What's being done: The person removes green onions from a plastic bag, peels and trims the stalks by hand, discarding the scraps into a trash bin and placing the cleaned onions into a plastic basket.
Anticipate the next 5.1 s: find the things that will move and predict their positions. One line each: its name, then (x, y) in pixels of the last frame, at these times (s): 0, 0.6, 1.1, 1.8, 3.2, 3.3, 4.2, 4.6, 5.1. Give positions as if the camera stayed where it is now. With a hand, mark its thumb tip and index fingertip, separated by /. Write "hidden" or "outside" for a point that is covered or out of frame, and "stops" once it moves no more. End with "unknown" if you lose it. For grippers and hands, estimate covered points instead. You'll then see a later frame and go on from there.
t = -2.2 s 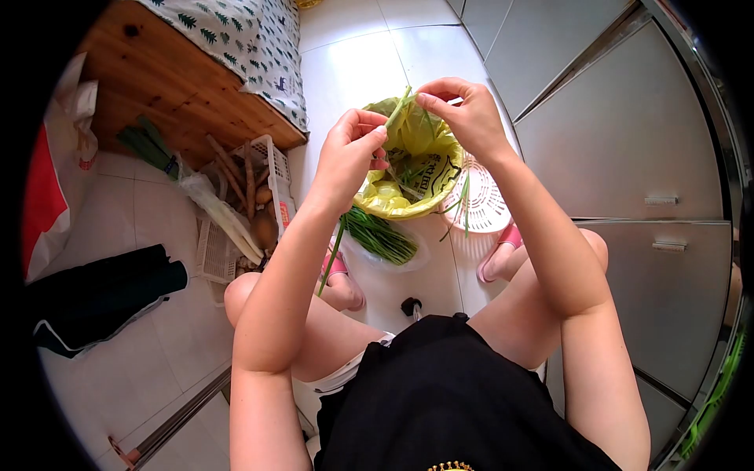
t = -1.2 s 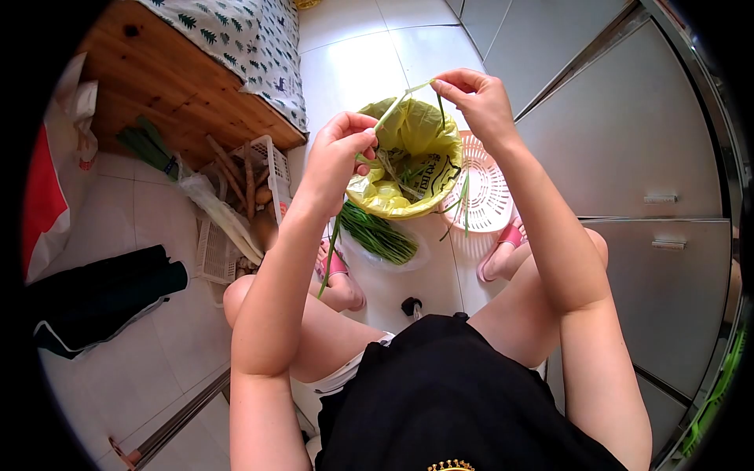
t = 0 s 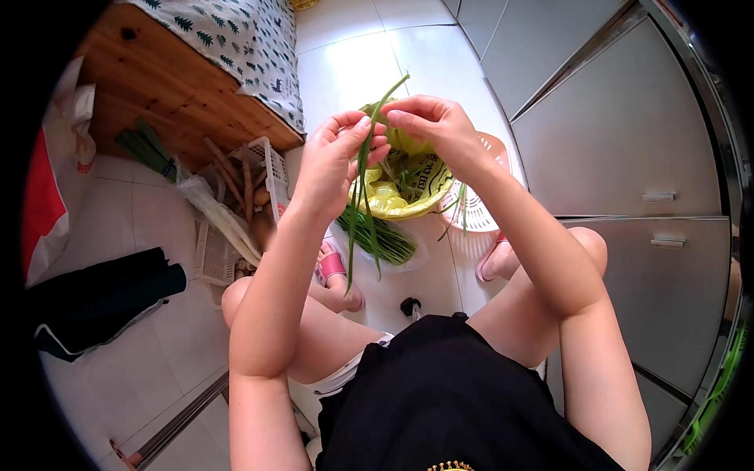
green onion stalk: (364, 153) (370, 160) (362, 161) (353, 154) (344, 158) (347, 158) (384, 127) (392, 123) (391, 122)
left hand: (365, 120)/(366, 117) (382, 124)/(380, 123) (377, 124)/(376, 119) (365, 123)/(364, 115) (352, 119)/(350, 112) (357, 121)/(354, 114) (385, 132)/(372, 119) (392, 132)/(394, 131) (386, 132)/(388, 128)
right hand: (394, 115)/(388, 114) (393, 118)/(392, 123) (398, 120)/(395, 120) (416, 109)/(411, 107) (415, 133)/(423, 130) (414, 130)/(421, 127) (415, 97)/(411, 108) (416, 101)/(412, 109) (421, 100)/(419, 107)

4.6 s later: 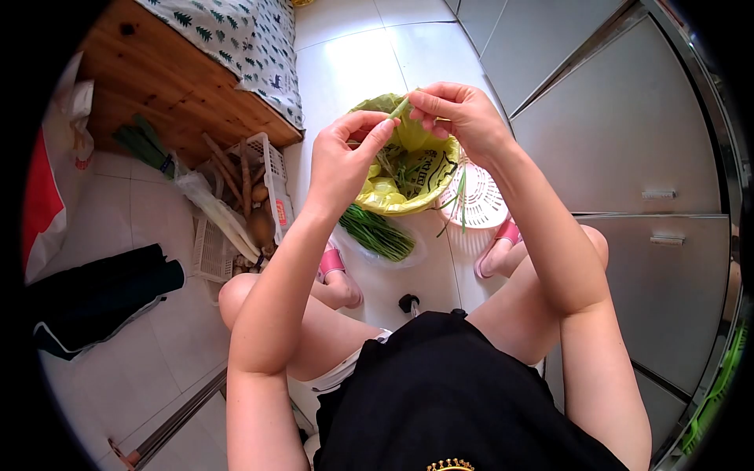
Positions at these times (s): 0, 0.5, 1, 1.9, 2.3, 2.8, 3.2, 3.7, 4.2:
green onion stalk: (391, 118) (391, 116) (380, 115) (383, 117) (338, 144) (331, 144) (340, 148) (355, 155) (377, 136)
left hand: (391, 126)/(393, 126) (386, 126)/(387, 122) (381, 123)/(388, 123) (382, 125)/(390, 126) (347, 104)/(362, 107) (320, 98)/(338, 95) (314, 98)/(335, 93) (290, 99)/(305, 94) (358, 115)/(365, 107)
right hand: (416, 95)/(412, 103) (421, 94)/(418, 101) (415, 99)/(428, 114) (416, 97)/(416, 94) (415, 111)/(431, 119) (410, 138)/(421, 135) (382, 148)/(367, 141) (379, 168)/(358, 177) (390, 142)/(374, 149)

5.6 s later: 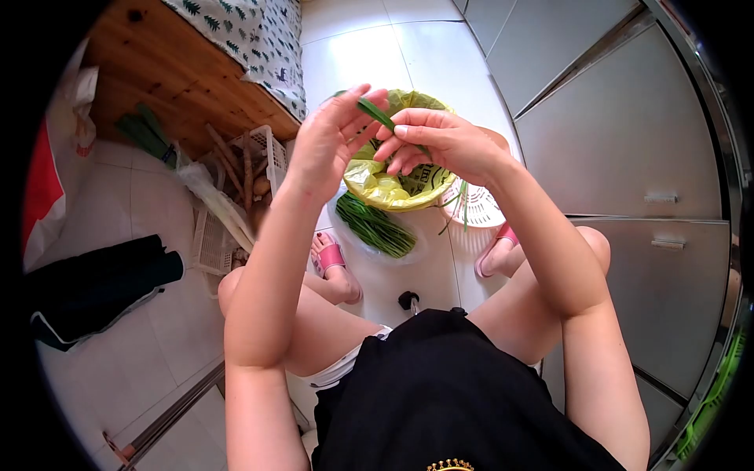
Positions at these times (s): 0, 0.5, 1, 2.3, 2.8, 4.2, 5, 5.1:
green onion stalk: (379, 115) (387, 117) (376, 109) (432, 121) (424, 130) (454, 130) (496, 197) (494, 200)
left hand: (352, 90)/(368, 89) (385, 110)/(395, 111) (369, 97)/(383, 99) (381, 145)/(386, 122) (401, 131)/(405, 130) (392, 127)/(393, 115) (475, 215)/(483, 202) (475, 226)/(484, 210)
right hand: (400, 127)/(384, 137) (403, 122)/(386, 131) (411, 117)/(396, 120) (430, 104)/(414, 109) (423, 113)/(406, 121) (451, 111)/(431, 117) (494, 196)/(488, 195) (495, 205)/(490, 203)

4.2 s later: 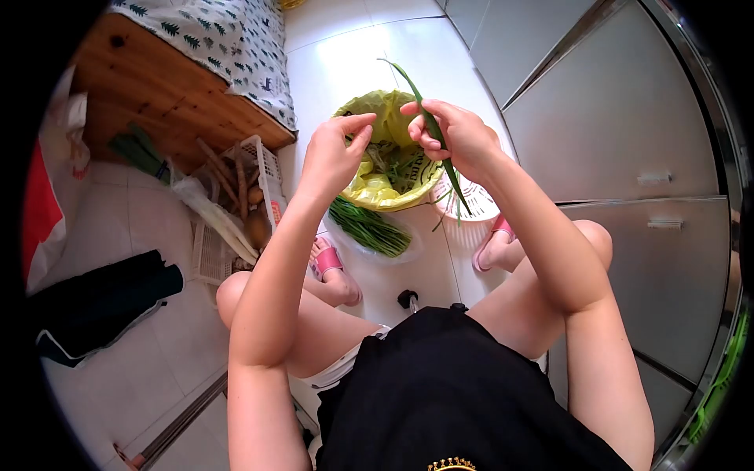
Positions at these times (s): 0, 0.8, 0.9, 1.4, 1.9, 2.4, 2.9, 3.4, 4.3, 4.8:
green onion stalk: (431, 125) (485, 189) (485, 192) (461, 195) (456, 195) (455, 194) (454, 188) (471, 162) (380, 124) (386, 147)
left hand: (370, 128)/(371, 116) (465, 209)/(472, 195) (466, 219)/(474, 203) (462, 209)/(465, 195) (453, 209)/(456, 193) (450, 212)/(455, 197) (449, 216)/(451, 200) (464, 201)/(472, 188) (383, 127)/(375, 112) (388, 144)/(382, 127)
right hand: (426, 107)/(408, 114) (483, 188)/(478, 188) (485, 197)/(480, 196) (461, 191)/(461, 189) (455, 186)/(456, 184) (456, 185)/(455, 184) (446, 196)/(455, 197) (467, 173)/(473, 175) (388, 159)/(398, 157) (392, 129)/(400, 126)

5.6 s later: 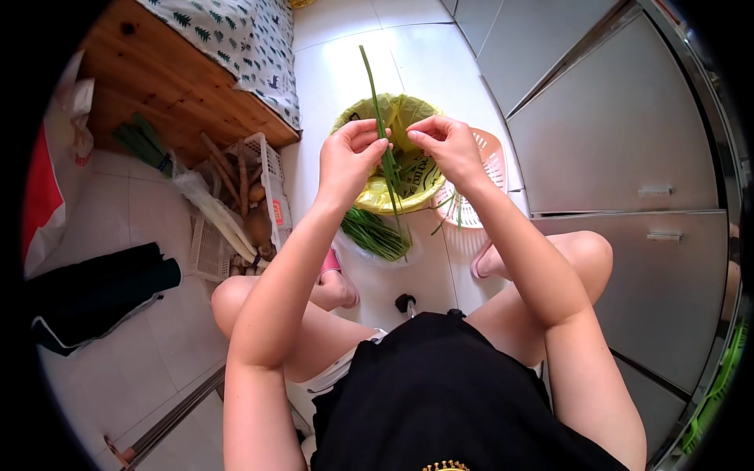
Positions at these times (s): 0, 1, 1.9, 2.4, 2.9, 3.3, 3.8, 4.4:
green onion stalk: (384, 144) (444, 145) (463, 191) (459, 190) (462, 190) (459, 203) stops
left hand: (387, 140)/(380, 125) (444, 138)/(438, 125) (459, 211)/(467, 193) (468, 215)/(476, 196) (436, 235)/(449, 223) (367, 260)/(379, 248) (374, 267)/(375, 250) (371, 267)/(373, 253)
right hand: (410, 133)/(413, 135) (442, 156)/(446, 145) (462, 189)/(463, 192) (456, 193)/(459, 194) (451, 195)/(453, 194) (411, 238)/(410, 234) (390, 254)/(395, 247) (391, 256)/(396, 245)

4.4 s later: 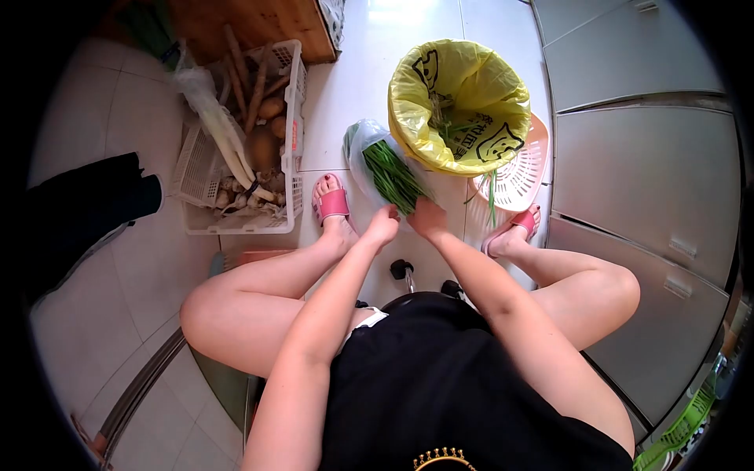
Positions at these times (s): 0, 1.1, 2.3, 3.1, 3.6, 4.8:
small bunch of green onions: hidden (397, 178) (542, 150) (561, 89) (531, 90) (505, 102)
left hand: (392, 223)/(395, 206) (397, 193)/(405, 193) (534, 287)/(538, 265) (556, 63)/(541, 78) (551, 66)/(538, 68) (533, 40)/(531, 55)
right hand: (413, 213)/(420, 204) (410, 205)/(411, 210) (625, 174)/(613, 180) (596, 73)/(577, 89) (564, 81)/(558, 81) (589, 60)/(580, 63)

